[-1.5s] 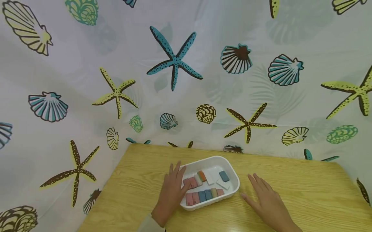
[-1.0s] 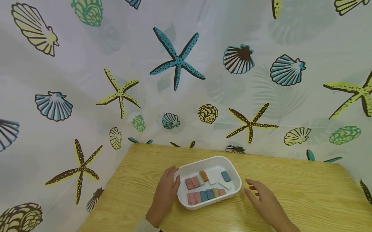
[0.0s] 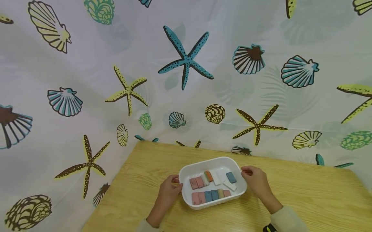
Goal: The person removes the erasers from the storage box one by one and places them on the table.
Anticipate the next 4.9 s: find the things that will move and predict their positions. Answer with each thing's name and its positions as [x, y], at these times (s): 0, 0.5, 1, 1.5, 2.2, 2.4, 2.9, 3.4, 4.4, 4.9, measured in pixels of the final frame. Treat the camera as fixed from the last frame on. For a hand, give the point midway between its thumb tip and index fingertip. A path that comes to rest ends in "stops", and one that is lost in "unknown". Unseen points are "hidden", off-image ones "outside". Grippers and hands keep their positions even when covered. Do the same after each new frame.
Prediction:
white plastic storage box: [213, 182] [213, 182] [217, 185] [222, 191] [230, 194] [231, 192] [232, 189] [233, 188] [233, 189] [233, 184]
left hand: [182, 177] [183, 178] [186, 177] [190, 177] [199, 178] [200, 176] [202, 172] [200, 170] [200, 176] [200, 175]
right hand: [239, 168] [238, 166] [243, 172] [251, 183] [263, 190] [263, 188] [264, 185] [263, 184] [264, 184] [262, 179]

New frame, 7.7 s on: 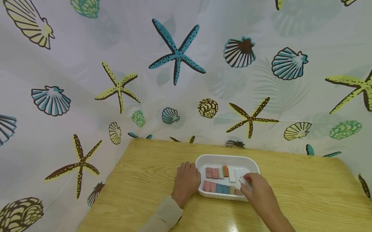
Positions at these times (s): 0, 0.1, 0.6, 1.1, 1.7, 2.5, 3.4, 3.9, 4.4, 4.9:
white eraser: [244, 182] [245, 185] [249, 199] [254, 209] [257, 218] stops
right hand: [241, 178] [241, 181] [245, 196] [252, 206] [255, 211] [253, 210] [247, 197] [246, 180] [245, 177] [242, 177]

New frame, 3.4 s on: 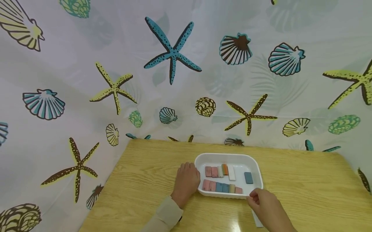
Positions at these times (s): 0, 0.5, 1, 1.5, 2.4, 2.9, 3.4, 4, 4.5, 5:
blue eraser: [249, 178] [249, 178] hidden hidden [237, 171] [231, 172] [229, 182] [245, 195] [261, 206] [272, 218]
right hand: [247, 196] [245, 178] [244, 175] [241, 175] [235, 170] [231, 168] [229, 178] [243, 188] [258, 199] [267, 209]

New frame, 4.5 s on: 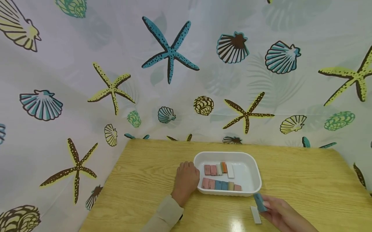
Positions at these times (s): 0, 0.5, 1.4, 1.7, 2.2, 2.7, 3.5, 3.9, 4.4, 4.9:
blue eraser: [260, 202] [271, 214] [260, 206] [259, 206] [260, 212] stops
right hand: [257, 196] [265, 206] [257, 202] [257, 204] [257, 209] [248, 183] [230, 176] [228, 177] stops

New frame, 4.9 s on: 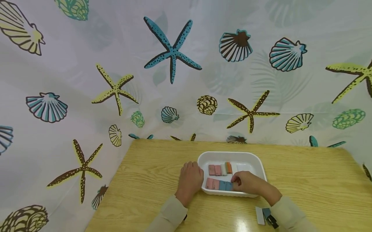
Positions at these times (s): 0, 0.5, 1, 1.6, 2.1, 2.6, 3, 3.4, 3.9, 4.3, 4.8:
tan eraser: [235, 185] [235, 185] [238, 180] [236, 193] [240, 214] [248, 213] stops
right hand: [232, 182] [232, 182] [234, 176] [233, 187] [238, 206] [244, 207] [244, 205] [244, 205] [244, 186] [241, 179] [240, 181]

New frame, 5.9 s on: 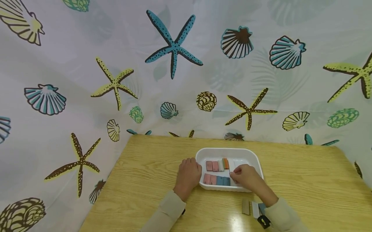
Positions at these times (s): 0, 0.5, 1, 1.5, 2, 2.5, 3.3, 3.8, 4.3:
pink eraser: [234, 177] [232, 176] [234, 182] [255, 196] [277, 203] [279, 208] [274, 210] stops
right hand: [231, 172] [228, 169] [229, 174] [249, 186] [271, 193] [272, 198] [267, 201] [257, 177] [238, 167]

